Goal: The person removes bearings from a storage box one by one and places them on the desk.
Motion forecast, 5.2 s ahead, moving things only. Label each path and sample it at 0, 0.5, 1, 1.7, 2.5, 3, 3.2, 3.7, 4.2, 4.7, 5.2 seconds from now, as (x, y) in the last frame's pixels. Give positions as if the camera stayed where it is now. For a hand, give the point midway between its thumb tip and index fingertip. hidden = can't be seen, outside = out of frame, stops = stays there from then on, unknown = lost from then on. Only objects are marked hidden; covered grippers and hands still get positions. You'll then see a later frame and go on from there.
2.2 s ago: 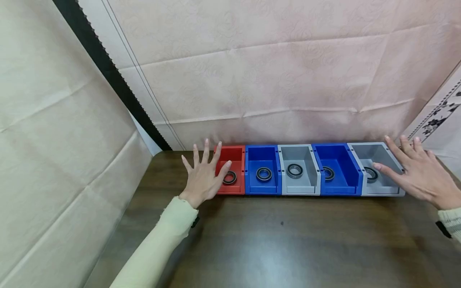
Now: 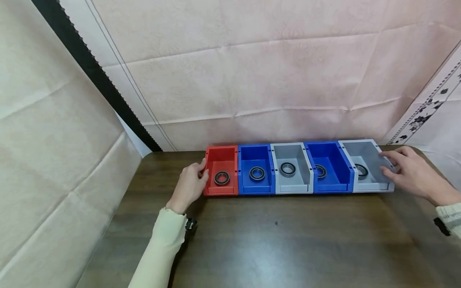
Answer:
right hand: (378, 163) (377, 161) (371, 162) (362, 166) (355, 170) (351, 173) stops

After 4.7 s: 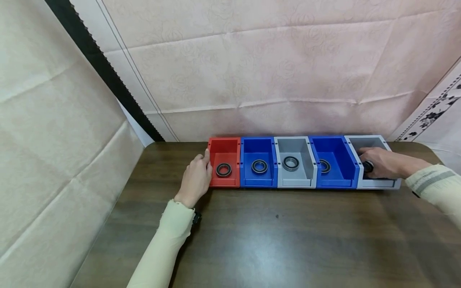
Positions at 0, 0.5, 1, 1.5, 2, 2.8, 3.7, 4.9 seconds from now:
black and steel ball bearing: (367, 166) (367, 167) (368, 165) (368, 166) (370, 163) (376, 162) (387, 168) (385, 194)
right hand: (358, 173) (358, 172) (359, 172) (359, 173) (360, 170) (366, 169) (376, 176) (376, 199)

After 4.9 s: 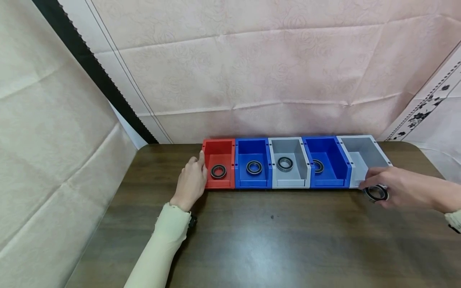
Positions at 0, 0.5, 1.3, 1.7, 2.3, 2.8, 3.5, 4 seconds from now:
black and steel ball bearing: (376, 193) (381, 199) (375, 208) stops
right hand: (367, 198) (370, 202) (364, 210) (362, 211) (359, 211) (388, 170) (379, 163) (357, 161)

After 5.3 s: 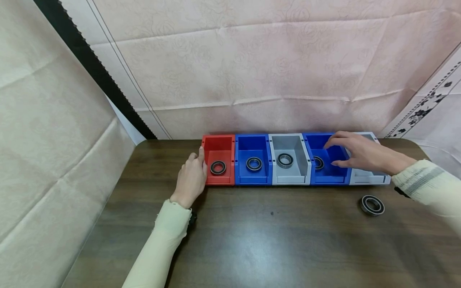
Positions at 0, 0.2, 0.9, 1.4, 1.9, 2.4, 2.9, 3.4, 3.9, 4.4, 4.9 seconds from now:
black and steel ball bearing: (317, 163) (317, 163) (317, 163) (318, 164) (320, 164) (321, 165) (321, 165) (322, 163) (323, 162) (325, 163) (331, 162)
right hand: (327, 158) (323, 159) (316, 164) (315, 167) (314, 167) (314, 169) (315, 169) (315, 168) (315, 167) (317, 169) (322, 169)

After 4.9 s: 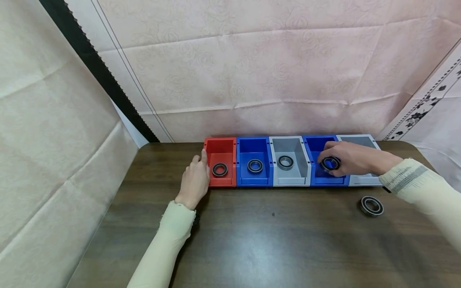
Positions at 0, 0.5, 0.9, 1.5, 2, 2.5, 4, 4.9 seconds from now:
black and steel ball bearing: (331, 164) (335, 168) (339, 174) (339, 189) (338, 198) (336, 202) stops
right hand: (322, 170) (326, 174) (330, 181) (329, 194) (327, 203) (326, 205) (310, 176) (288, 166)

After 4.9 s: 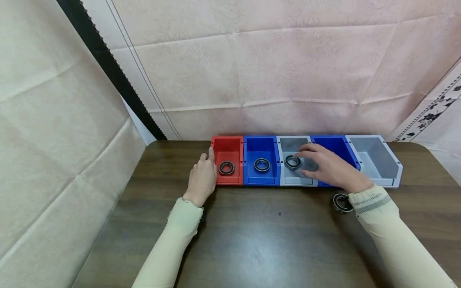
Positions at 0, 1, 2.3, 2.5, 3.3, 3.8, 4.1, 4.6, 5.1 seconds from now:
black and steel ball bearing: (292, 162) (292, 162) (290, 162) (290, 162) (293, 162) (300, 166) (303, 171) (304, 183) (308, 194)
right hand: (296, 166) (285, 164) (285, 162) (286, 163) (288, 168) (293, 174) (295, 178) (297, 189) (301, 201)

